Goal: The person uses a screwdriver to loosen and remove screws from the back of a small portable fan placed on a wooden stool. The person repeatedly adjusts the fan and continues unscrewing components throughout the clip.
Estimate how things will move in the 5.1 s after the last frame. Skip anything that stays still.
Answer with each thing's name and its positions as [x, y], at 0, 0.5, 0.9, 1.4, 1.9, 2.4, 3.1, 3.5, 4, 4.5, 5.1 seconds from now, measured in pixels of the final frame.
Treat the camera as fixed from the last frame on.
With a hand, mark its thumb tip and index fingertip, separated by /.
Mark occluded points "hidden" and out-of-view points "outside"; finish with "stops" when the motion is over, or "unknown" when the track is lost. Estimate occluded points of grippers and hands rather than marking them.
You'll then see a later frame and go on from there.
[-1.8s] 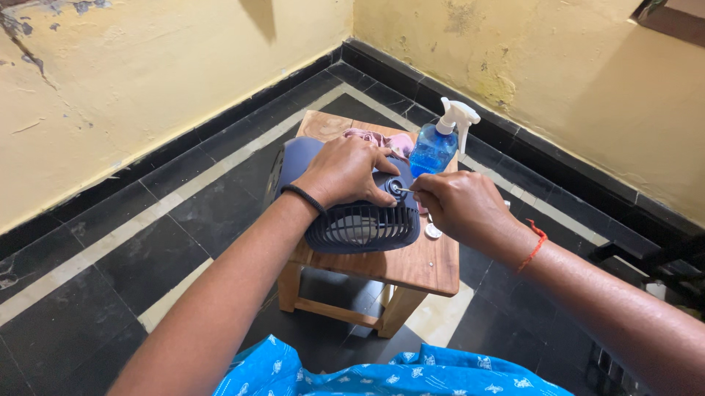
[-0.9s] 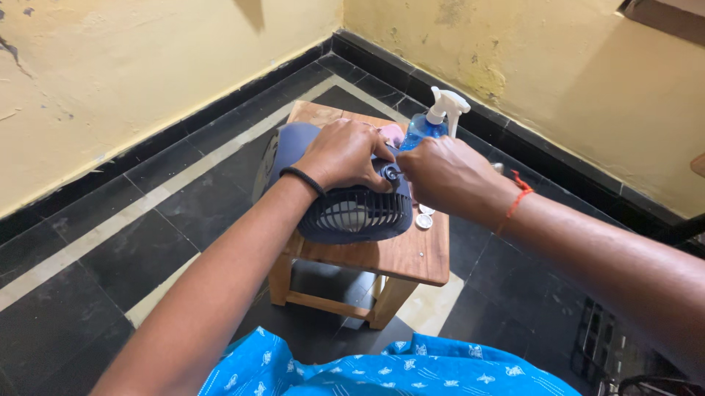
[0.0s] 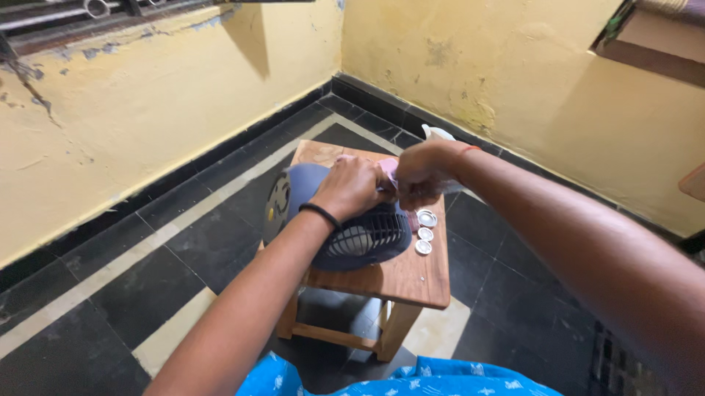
clear-handled screwdriver: [432, 185] [439, 186] [425, 161] [415, 143] [406, 146] [410, 150] [409, 151] [409, 153] [408, 154] [417, 159] [423, 166]
left hand: [391, 198]/[390, 190] [390, 198]/[390, 190] [386, 228]/[390, 191] [379, 203]/[366, 172] [381, 206]/[374, 181] [379, 206]/[370, 178] [381, 208]/[373, 182] [381, 207]/[373, 181] [382, 208]/[375, 182] [387, 221]/[384, 191] [386, 221]/[383, 191]
right hand: [401, 195]/[403, 202] [450, 205]/[426, 176] [426, 154]/[428, 142] [413, 141]/[436, 105] [404, 145]/[419, 108] [406, 149]/[423, 114] [406, 151]/[420, 118] [407, 152]/[421, 120] [405, 156]/[415, 126] [417, 160]/[426, 127] [419, 168]/[438, 140]

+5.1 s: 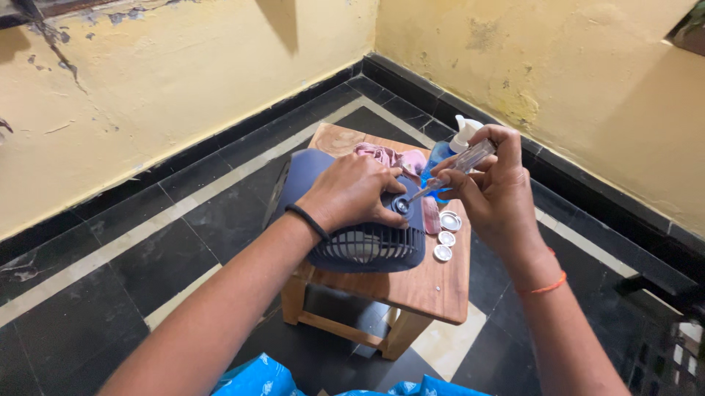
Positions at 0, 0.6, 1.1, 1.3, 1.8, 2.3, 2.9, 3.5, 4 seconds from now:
clear-handled screwdriver: [452, 171] [458, 176] [453, 176] [454, 172] [457, 174] [461, 213] [457, 199] [466, 217] [447, 213]
left hand: [401, 230]/[402, 193] [403, 229]/[402, 192] [405, 228]/[405, 194] [405, 229]/[405, 195] [404, 231]/[404, 194] [405, 233]/[405, 195] [405, 232]/[406, 193] [405, 233]/[405, 197] [395, 218]/[394, 181]
right hand: [447, 172]/[473, 141] [440, 178]/[480, 146] [444, 184]/[464, 169] [437, 175]/[464, 165] [443, 169]/[455, 171] [454, 224]/[439, 207] [449, 209]/[458, 207] [446, 215]/[444, 217] [436, 214]/[432, 198]

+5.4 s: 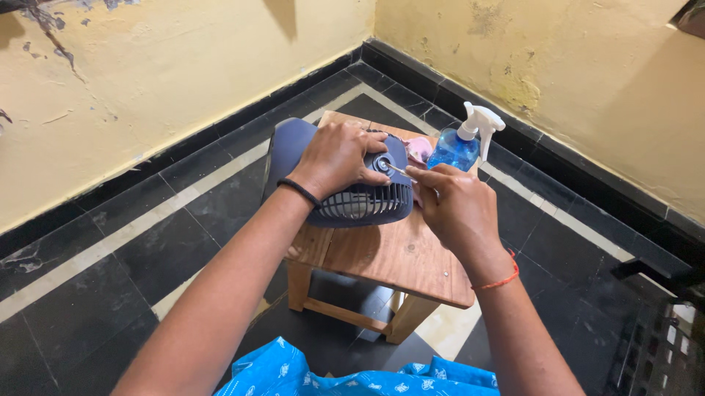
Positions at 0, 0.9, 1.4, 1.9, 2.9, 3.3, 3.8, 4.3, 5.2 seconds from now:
clear-handled screwdriver: [430, 186] [433, 176] [445, 170] [436, 176] [441, 167] [437, 164] [443, 165] [439, 175] [444, 172]
right hand: [415, 184]/[408, 171] [416, 177]/[421, 183] [417, 173]/[415, 171] [415, 183]/[409, 165] [422, 182]/[406, 153] [423, 178]/[428, 180] [422, 171]/[422, 167] [427, 184]/[416, 170] [423, 176]/[422, 171]

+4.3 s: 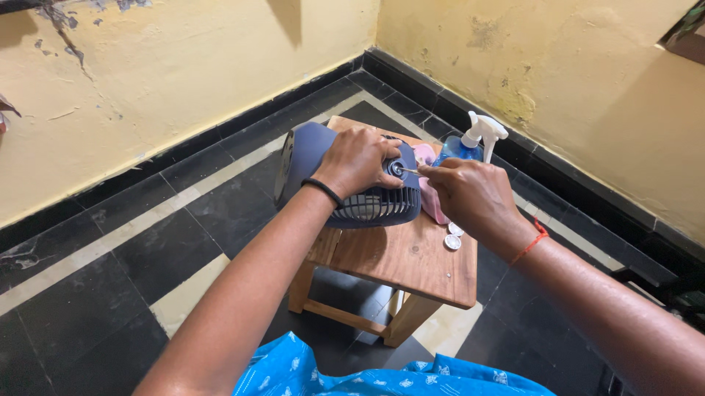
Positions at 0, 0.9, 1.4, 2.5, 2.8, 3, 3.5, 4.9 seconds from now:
clear-handled screwdriver: [443, 178] [447, 176] [449, 162] [441, 184] [441, 179] [448, 166] [445, 170] [443, 176]
right hand: [431, 187]/[420, 173] [427, 179]/[425, 174] [444, 181]/[424, 162] [426, 188]/[424, 175] [431, 183]/[423, 171] [440, 173]/[417, 165] [431, 178]/[425, 163] [434, 179]/[425, 170]

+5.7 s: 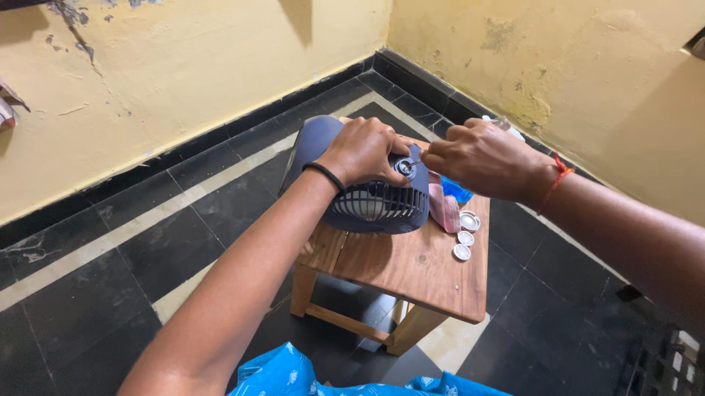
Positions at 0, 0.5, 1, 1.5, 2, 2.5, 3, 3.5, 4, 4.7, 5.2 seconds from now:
clear-handled screwdriver: [460, 144] [455, 148] [450, 188] [450, 187] [459, 177] [461, 152] [460, 156] [452, 182] [454, 183] [452, 182] [458, 172]
right hand: [439, 172]/[431, 160] [436, 167]/[427, 154] [434, 188]/[430, 177] [436, 188]/[427, 175] [445, 179]/[435, 169] [448, 175]/[430, 161] [444, 176]/[430, 161] [440, 187]/[432, 176] [440, 188]/[435, 173] [442, 185]/[432, 176] [445, 176]/[434, 166]

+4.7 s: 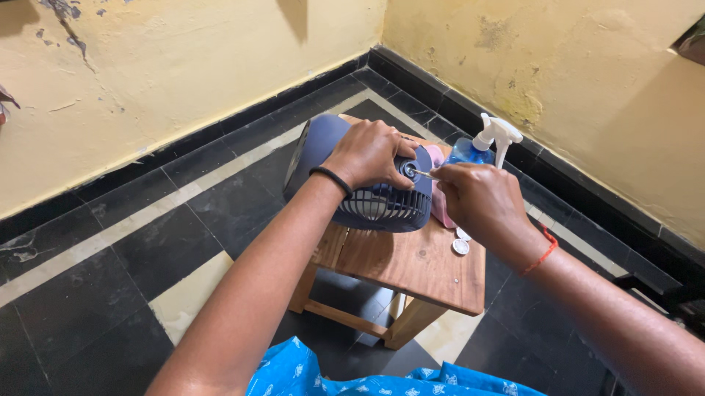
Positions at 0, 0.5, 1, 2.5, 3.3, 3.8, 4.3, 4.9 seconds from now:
clear-handled screwdriver: [454, 181] [459, 172] [462, 149] [462, 159] [454, 180] stops
right hand: [443, 184]/[434, 176] [446, 175]/[435, 165] [450, 176]/[435, 164] [444, 173]/[431, 159] [437, 183]/[435, 170] stops

